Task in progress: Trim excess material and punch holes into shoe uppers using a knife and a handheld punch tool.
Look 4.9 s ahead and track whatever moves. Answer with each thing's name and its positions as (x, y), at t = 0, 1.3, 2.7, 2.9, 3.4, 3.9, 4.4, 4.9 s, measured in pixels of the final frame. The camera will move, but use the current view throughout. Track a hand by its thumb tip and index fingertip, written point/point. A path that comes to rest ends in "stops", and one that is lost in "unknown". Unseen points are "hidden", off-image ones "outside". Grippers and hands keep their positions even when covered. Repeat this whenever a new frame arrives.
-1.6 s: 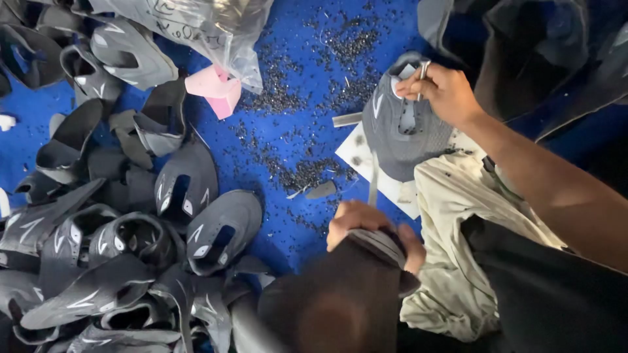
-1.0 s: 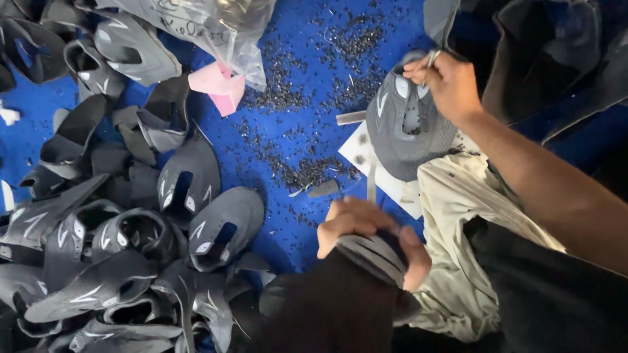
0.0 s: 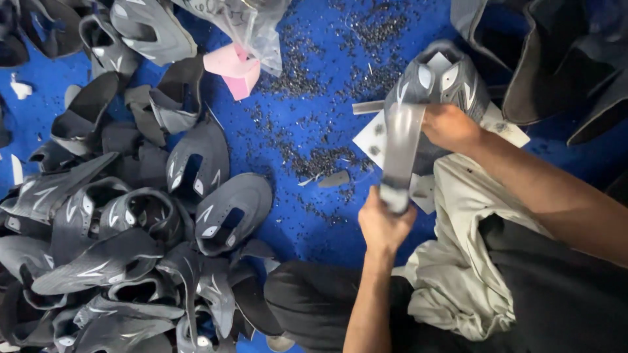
flat metal bar with wrapped handle: (399, 162) (342, 190) (388, 263) (388, 263) (388, 263) (388, 263) (388, 263) (390, 221)
small metal hole punch: hidden (426, 61) (463, 70) (486, 62) (436, 155) (443, 133) (450, 112) (457, 90)
grey shoe upper: (435, 103) (426, 113) (407, 90) (254, 121) hidden hidden hidden hidden
grey shoe upper: (486, 29) (486, 29) (486, 29) (486, 29) (378, 146) (430, 95) (423, 103) (421, 110)
left hand: (409, 204)/(388, 194) (408, 200)/(373, 186) (392, 107)/(363, 109) (287, 172)/(278, 161) (352, 142)/(347, 139) (402, 130)/(415, 116) (413, 175)/(425, 141) (411, 244)/(373, 210)
right hand: (418, 120)/(405, 111) (419, 60)/(417, 65) (446, 78)/(452, 67) (460, 65)/(467, 50) (424, 161)/(424, 155) (474, 92)/(443, 63) (464, 149)/(443, 120) (448, 98)/(439, 91)

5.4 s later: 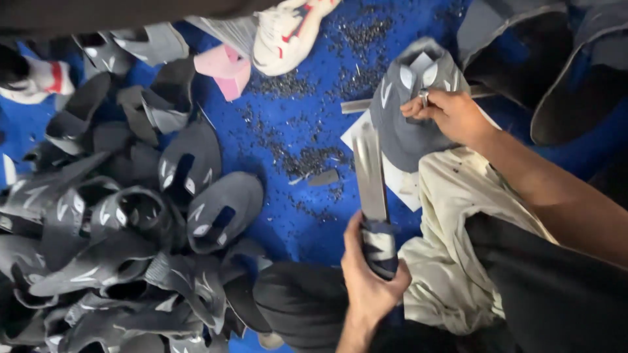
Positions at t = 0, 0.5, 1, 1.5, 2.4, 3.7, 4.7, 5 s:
flat metal bar with wrapped handle: (374, 204) (400, 166) (383, 205) (369, 258) (400, 118) (379, 153) (389, 145) (305, 258)
small metal hole punch: (424, 100) (447, 79) (429, 106) (430, 79) (442, 42) (413, 91) (411, 89) (418, 62)
grey shoe upper: (417, 110) (420, 102) (419, 108) (415, 107) (427, 107) (425, 100) (428, 99) (420, 105)
left hand: (402, 259)/(359, 211) (414, 211)/(393, 198) (413, 195)/(395, 192) (408, 200)/(387, 198) (411, 185)/(386, 177) (398, 197)/(380, 190) (408, 192)/(385, 182) (395, 202)/(353, 202)
right hand: (422, 111)/(419, 112) (433, 84)/(426, 83) (428, 108)/(414, 102) (424, 90)/(415, 88) (440, 37)/(435, 44) (407, 96)/(404, 93) (406, 92)/(400, 86) (413, 58)/(409, 65)

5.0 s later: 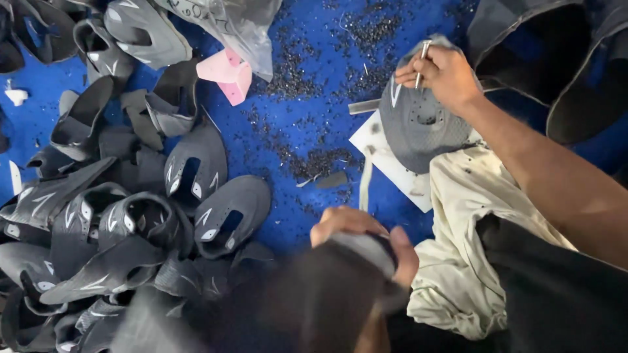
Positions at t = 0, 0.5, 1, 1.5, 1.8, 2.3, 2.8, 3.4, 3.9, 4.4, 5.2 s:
flat metal bar with wrapped handle: (304, 294) (376, 168) (382, 156) (371, 234) (371, 234) (371, 234) (371, 234) (371, 234) (373, 216) (341, 205) (349, 294)
small metal hole punch: (422, 65) (427, 52) (431, 49) (555, 19) (571, 58) (509, 97) hidden hidden (431, 98) (433, 108) (436, 82)
grey shoe upper: (424, 110) (429, 116) (431, 108) (427, 111) (418, 76) hidden hidden hidden hidden hidden hidden
grey shoe upper: (525, 49) (525, 49) (525, 49) (518, 29) (542, 19) (418, 126) (424, 111) (431, 112) (418, 111) (422, 108) (420, 102)
left hand: (399, 215)/(355, 215) (404, 206)/(379, 201) (400, 202)/(380, 186) (377, 152)/(347, 136) (390, 59)/(377, 53) (384, 137)/(377, 131) (387, 152)/(403, 140) (416, 193)/(425, 164) (382, 254)/(356, 226) (407, 263)/(365, 227) (408, 256)/(365, 247)
right hand: (418, 61)/(413, 68) (425, 37)/(418, 49) (420, 71)/(411, 62) (520, 10)/(531, 15) (524, 67)/(532, 55) (461, 123)/(502, 95) (486, 118)/(450, 86) (462, 153)/(447, 137) (427, 98)/(422, 100) (433, 115)/(417, 112) (426, 91)/(421, 94)

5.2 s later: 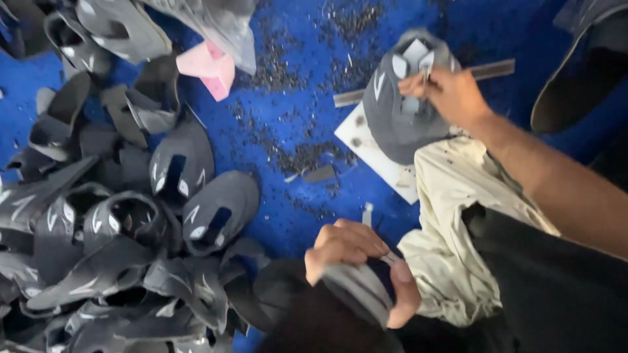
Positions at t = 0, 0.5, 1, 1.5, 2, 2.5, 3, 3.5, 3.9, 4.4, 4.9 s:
flat metal bar with wrapped handle: (334, 314) (348, 173) (388, 154) (391, 159) (410, 127) (327, 203) (373, 166) (380, 153) (351, 241) (352, 276) (276, 286)
small metal hole punch: (427, 78) (427, 71) (436, 56) (447, 39) (423, 67) (403, 91) (407, 87) (404, 84) (402, 81) (405, 65) (409, 49)
grey shoe upper: (410, 100) (412, 106) (421, 105) (418, 106) (417, 119) (416, 102) (418, 103) (420, 97) (414, 105) (415, 105) (411, 111)
left hand: (400, 260)/(356, 252) (400, 213)/(371, 209) (410, 200)/(388, 193) (411, 199)/(393, 187) (414, 179)/(387, 162) (386, 233)/(354, 224) (394, 204)/(376, 198) (395, 193)/(376, 189) (386, 188)/(371, 190) (387, 196)/(363, 192) (386, 214)/(343, 210)
right hand: (417, 88)/(412, 90) (423, 67)/(417, 74) (428, 57)/(421, 62) (440, 35)/(433, 48) (428, 86)/(418, 76) (397, 89)/(391, 95) (403, 92)/(395, 92) (396, 101)/(385, 99) (395, 87)/(392, 84) (401, 76)/(395, 77) (403, 48)/(401, 54)

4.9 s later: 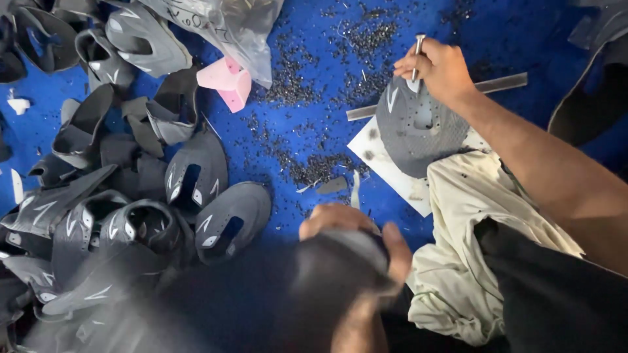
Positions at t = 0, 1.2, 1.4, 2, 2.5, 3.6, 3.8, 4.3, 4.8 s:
flat metal bar with wrapped handle: (285, 289) (376, 248) (389, 243) (389, 243) (389, 243) (389, 243) (377, 221) (333, 191) (382, 177)
small metal hole punch: (417, 59) outside outside hidden hidden (470, 89) (438, 92) (429, 112) (441, 90)
grey shoe upper: (420, 120) (423, 97) (404, 80) hidden hidden hidden hidden hidden hidden
grey shoe upper: (591, 96) outside outside (515, 74) (466, 35) (416, 118) (417, 116) (422, 113) (422, 118)
left hand: (393, 220)/(351, 216) (391, 125)/(384, 121) (372, 85)/(366, 73) (325, 191)/(286, 137) (399, 59)/(398, 44) (397, 267)/(363, 229) (391, 262)/(362, 231) (413, 271)/(355, 228) (408, 224)/(388, 219)
right hand: (411, 58)/(409, 63) (627, 36)/outside outside (503, 158)/(475, 140) (469, 56)/(479, 20) (460, 92)/(454, 86) (433, 95)/(425, 94) (428, 116)/(415, 112) (441, 80)/(435, 88)

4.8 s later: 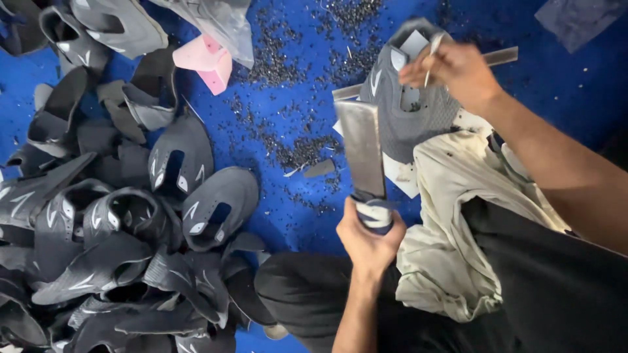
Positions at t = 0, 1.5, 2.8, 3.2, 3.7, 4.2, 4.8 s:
flat metal bar with wrapped handle: (365, 167) (409, 121) (339, 242) (251, 279) (321, 160) (347, 142) (358, 144)
small metal hole punch: (431, 61) hidden (393, 95) (399, 69) (403, 50) (411, 34) (418, 20)
grey shoe upper: (410, 93) (416, 89) (415, 87) (413, 91) (413, 92) (415, 99) (422, 100)
left hand: (396, 208)/(375, 204) (409, 172)/(389, 163) (350, 194)/(363, 200) (387, 218)/(350, 211) (383, 196)/(354, 196) (390, 185)/(367, 181) (393, 185)/(374, 181)
right hand: (431, 50)/(424, 60) (424, 72)/(406, 65) (399, 84)/(390, 92) (393, 68)/(391, 74) (398, 43)/(393, 48) (404, 28)/(400, 39) (414, 8)/(410, 19)

